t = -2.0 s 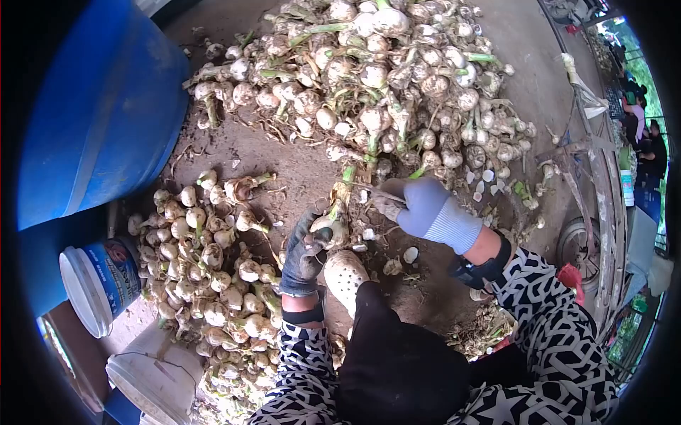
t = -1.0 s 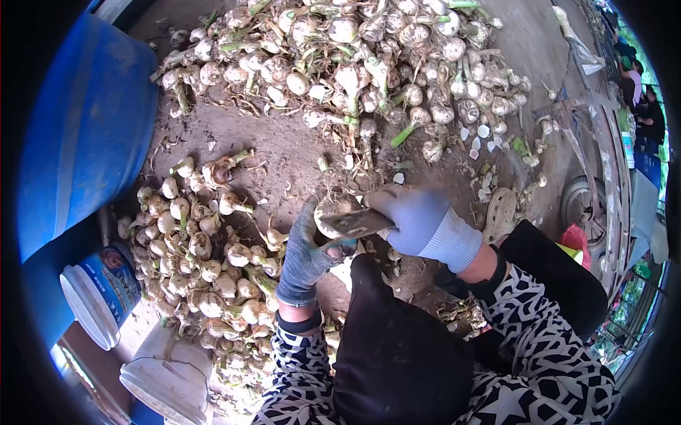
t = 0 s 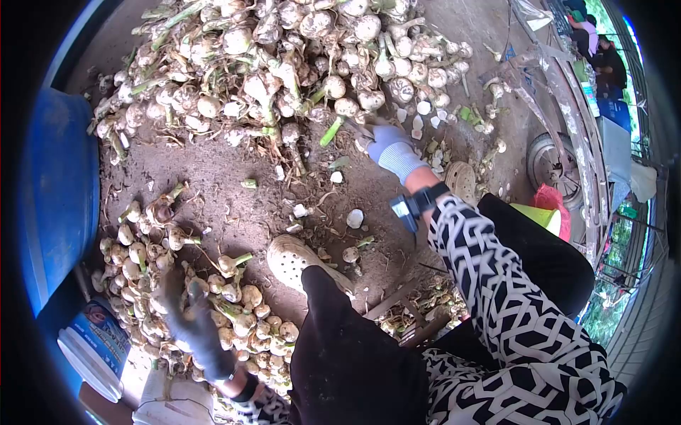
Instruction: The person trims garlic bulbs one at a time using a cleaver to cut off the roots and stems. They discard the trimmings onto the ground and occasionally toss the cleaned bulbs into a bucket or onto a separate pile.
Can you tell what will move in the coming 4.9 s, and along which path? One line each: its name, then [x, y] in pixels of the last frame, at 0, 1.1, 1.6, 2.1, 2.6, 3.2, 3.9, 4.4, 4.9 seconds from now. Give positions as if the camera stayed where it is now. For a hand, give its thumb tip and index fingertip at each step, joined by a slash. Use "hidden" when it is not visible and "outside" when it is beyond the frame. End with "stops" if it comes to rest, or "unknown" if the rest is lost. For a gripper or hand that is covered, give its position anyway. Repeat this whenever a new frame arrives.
steel cleaver: [360, 129] [311, 255] [320, 254] [326, 253] [349, 206] [347, 200] [317, 222] [305, 239] [334, 201]
garlic bulb: [370, 100] [292, 231] [332, 281] [310, 247] [314, 245] [196, 293] hidden hidden hidden
garlic bulb: hidden hidden hidden hidden hidden hidden [281, 218] [293, 226] [305, 247]
left hand: [197, 288]/[169, 271] [322, 257]/[280, 216] [354, 316]/[343, 265] [339, 271]/[309, 237] [334, 264]/[305, 217] [216, 306]/[205, 285] [288, 231]/[284, 204] [314, 246]/[286, 221] [315, 257]/[305, 229]
right hand: [364, 138]/[371, 133] [340, 233]/[321, 213] [366, 230]/[363, 217] [337, 253]/[340, 240] [334, 242]/[330, 233] [341, 201]/[343, 198] [334, 227]/[326, 212] [331, 231]/[323, 208] [328, 231]/[325, 228]

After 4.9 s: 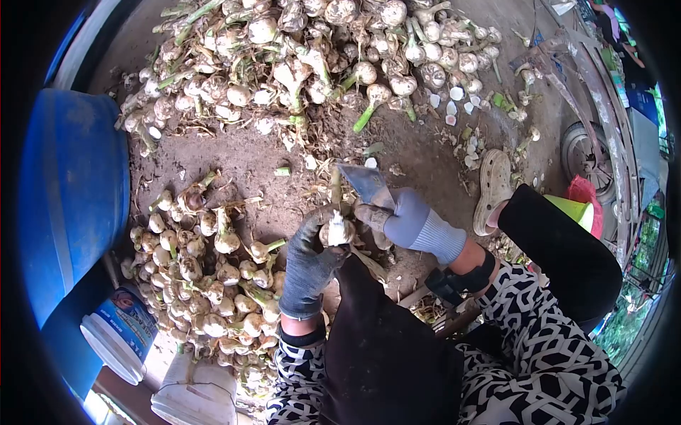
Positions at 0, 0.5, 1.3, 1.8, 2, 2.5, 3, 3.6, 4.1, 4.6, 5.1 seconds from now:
steel cleaver: [368, 186] [374, 249] [361, 226] [360, 242] [391, 180] [377, 201] [401, 91] [368, 210] [366, 215] [400, 170] [399, 171]
garlic bulb: hidden hidden [348, 210] [350, 222] [357, 234] [353, 242] hidden hidden hidden hidden hidden
garlic bulb: hidden hidden [406, 86] [406, 86] [406, 86] [406, 86] [416, 79] [353, 188] [350, 200] [363, 219] [279, 258]
left hand: [348, 243]/[338, 214] [200, 296]/[177, 278] [355, 239]/[342, 205] [375, 248]/[347, 213] [367, 253]/[362, 220] [347, 251]/[364, 240] [268, 234]/[245, 210] [375, 212]/[350, 166] [368, 228]/[335, 193] [377, 245]/[346, 188] [275, 280]/[279, 253]
right hand: [362, 216]/[358, 213] [384, 251]/[380, 245] [389, 219]/[376, 195] [390, 226]/[379, 204] [387, 207]/[387, 208] [387, 215]/[373, 201] [399, 101]/[405, 87] [395, 197]/[388, 184] [387, 200]/[388, 184] [383, 201]/[377, 206] [395, 180]/[399, 176]

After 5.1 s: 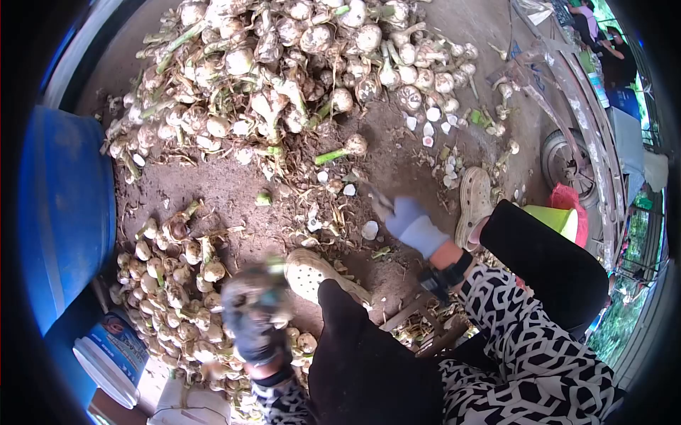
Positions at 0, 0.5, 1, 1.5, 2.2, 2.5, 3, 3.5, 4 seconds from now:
steel cleaver: [377, 198] [341, 190] [334, 252] [373, 193] [358, 180] [332, 91] [356, 224] [359, 205] [371, 205]
garlic bulb with green stem: [356, 145] [321, 205] [316, 235] [341, 246] [215, 296] hidden hidden hidden hidden
garlic bulb: [342, 100] [342, 100] [342, 100] [342, 100] [342, 100] [336, 137] [325, 213] [345, 264] [329, 250]
left hand: [258, 311]/[262, 285] [329, 225]/[303, 191] [346, 255]/[315, 218] [356, 259]/[327, 211] [240, 303]/[221, 287] [228, 261]/[224, 252] [341, 245]/[328, 203] [371, 296]/[357, 242] [345, 270]/[329, 229]
right hand: [373, 207]/[377, 202] [333, 219]/[326, 206] [362, 245]/[353, 225] [356, 225]/[352, 231] [355, 183]/[357, 174] [331, 110]/[342, 96] [373, 226]/[366, 215] [366, 212]/[369, 202] [356, 238]/[352, 236]

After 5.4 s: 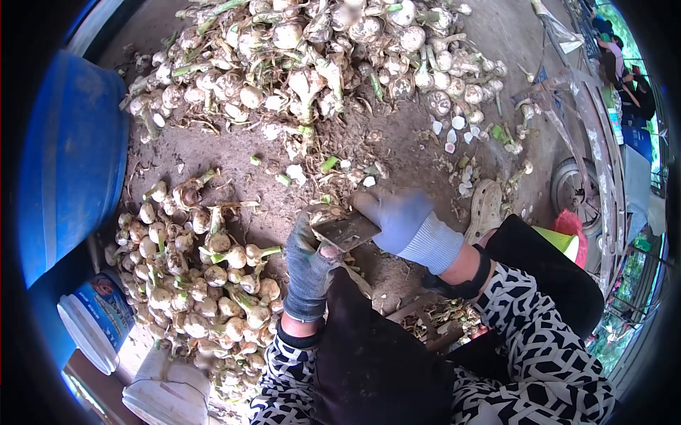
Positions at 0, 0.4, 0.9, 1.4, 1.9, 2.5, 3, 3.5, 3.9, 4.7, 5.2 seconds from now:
steel cleaver: [347, 231] [378, 191] [366, 139] [367, 189] [355, 215] [392, 197] [354, 173] [491, 126] [607, 225] [401, 222] [397, 233]
garlic bulb: [328, 219] [339, 228] hidden hidden hidden hidden hidden hidden hidden hidden hidden
garlic bulb: hidden hidden hidden [321, 166] [339, 193] [346, 231] hidden hidden hidden hidden hidden
garlic bulb: hidden hidden hidden [331, 102] [331, 102] [331, 102] [331, 102] [365, 139] [393, 172] [420, 202] [410, 215]
left hand: [343, 245]/[328, 210] [353, 251]/[335, 202] [209, 285]/[196, 257] [329, 189]/[325, 162] [345, 230]/[332, 190] [358, 246]/[344, 209] [177, 285]/[163, 272] [304, 129]/[286, 121] [380, 183]/[371, 155] [405, 234]/[377, 189] [401, 242]/[384, 198]
right hand: [367, 218]/[363, 203] [367, 216]/[360, 218] [354, 148]/[357, 145] [353, 216]/[346, 217] [379, 203]/[377, 188] [372, 227]/[369, 224] [372, 179]/[365, 169] [499, 158]/[503, 153] [601, 238]/[603, 239] [433, 225]/[435, 211] [411, 238]/[414, 223]

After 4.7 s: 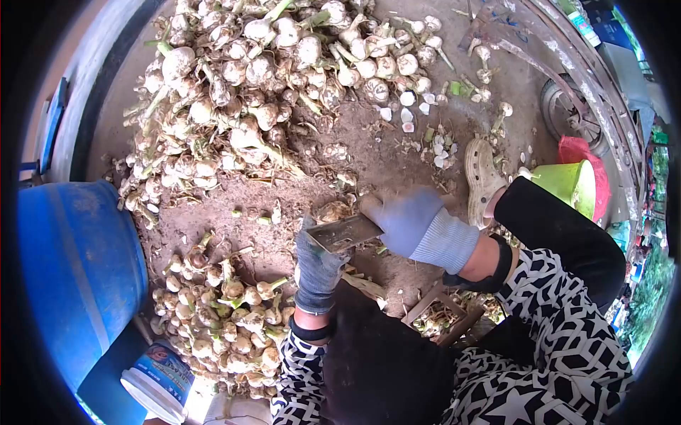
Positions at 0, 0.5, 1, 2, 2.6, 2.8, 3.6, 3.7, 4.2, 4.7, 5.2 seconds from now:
steel cleaver: [345, 233] [336, 246] [369, 189] [269, 168] [291, 243] [300, 247] [327, 209] [331, 217] [265, 163] [364, 190] [308, 197]
garlic bulb: [332, 216] [305, 239] [326, 261] hidden hidden hidden hidden hidden hidden hidden hidden
large garlic bulb: [246, 134] [246, 134] [246, 134] [246, 134] [292, 219] [298, 229] [309, 257] [308, 272] hidden hidden hidden
garlic bulb: hidden hidden hidden hidden hidden hidden hidden hidden [252, 153] [249, 143] [301, 232]
left hand: [354, 241]/[319, 208] [337, 255]/[315, 218] [325, 255]/[336, 236] [208, 302]/[203, 293] [293, 253]/[263, 217] [296, 260]/[272, 228] [293, 258]/[294, 238] [277, 288]/[288, 253] [208, 309]/[193, 304] [263, 147]/[238, 144] [305, 233]/[287, 212]
right hand: [379, 223]/[376, 210] [351, 247]/[352, 231] [378, 207]/[384, 202] [273, 178]/[282, 173] [318, 230]/[305, 213] [321, 233]/[313, 216] [319, 235]/[316, 230] [333, 232]/[333, 225] [288, 160]/[287, 152] [362, 203]/[361, 191] [320, 197]/[326, 189]

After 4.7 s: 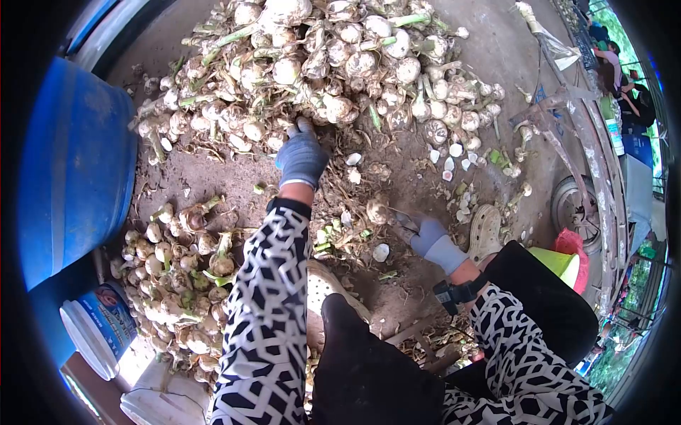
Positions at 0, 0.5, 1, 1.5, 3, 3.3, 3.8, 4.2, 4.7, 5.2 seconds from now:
steel cleaver: [402, 218] [362, 206] [409, 179] [345, 270] [384, 238] [381, 244] [425, 207] [407, 241] [261, 179] [435, 175]
garlic bulb: [305, 126] [334, 237] [344, 226] [323, 243] hidden hidden hidden hidden hidden hidden
garlic bulb: [378, 210] [378, 210] [378, 210] [378, 210] [377, 224] [374, 234] [378, 248] [331, 286] hidden hidden
left hand: [325, 137]/[299, 122] [349, 241]/[340, 214] [355, 245]/[334, 208] [352, 273]/[315, 224] [387, 248]/[371, 207] [389, 258]/[370, 225] [389, 269]/[374, 231] [351, 297]/[342, 273] [219, 234]/[201, 211] [263, 133]/[238, 114]
right hand: [398, 229]/[397, 218] [375, 212]/[380, 206] [376, 213]/[374, 207] [373, 257]/[366, 242] [406, 246]/[409, 233] [403, 245]/[406, 234] [401, 234]/[397, 240] [409, 250]/[416, 248] [289, 165]/[285, 159] [425, 198]/[419, 168]

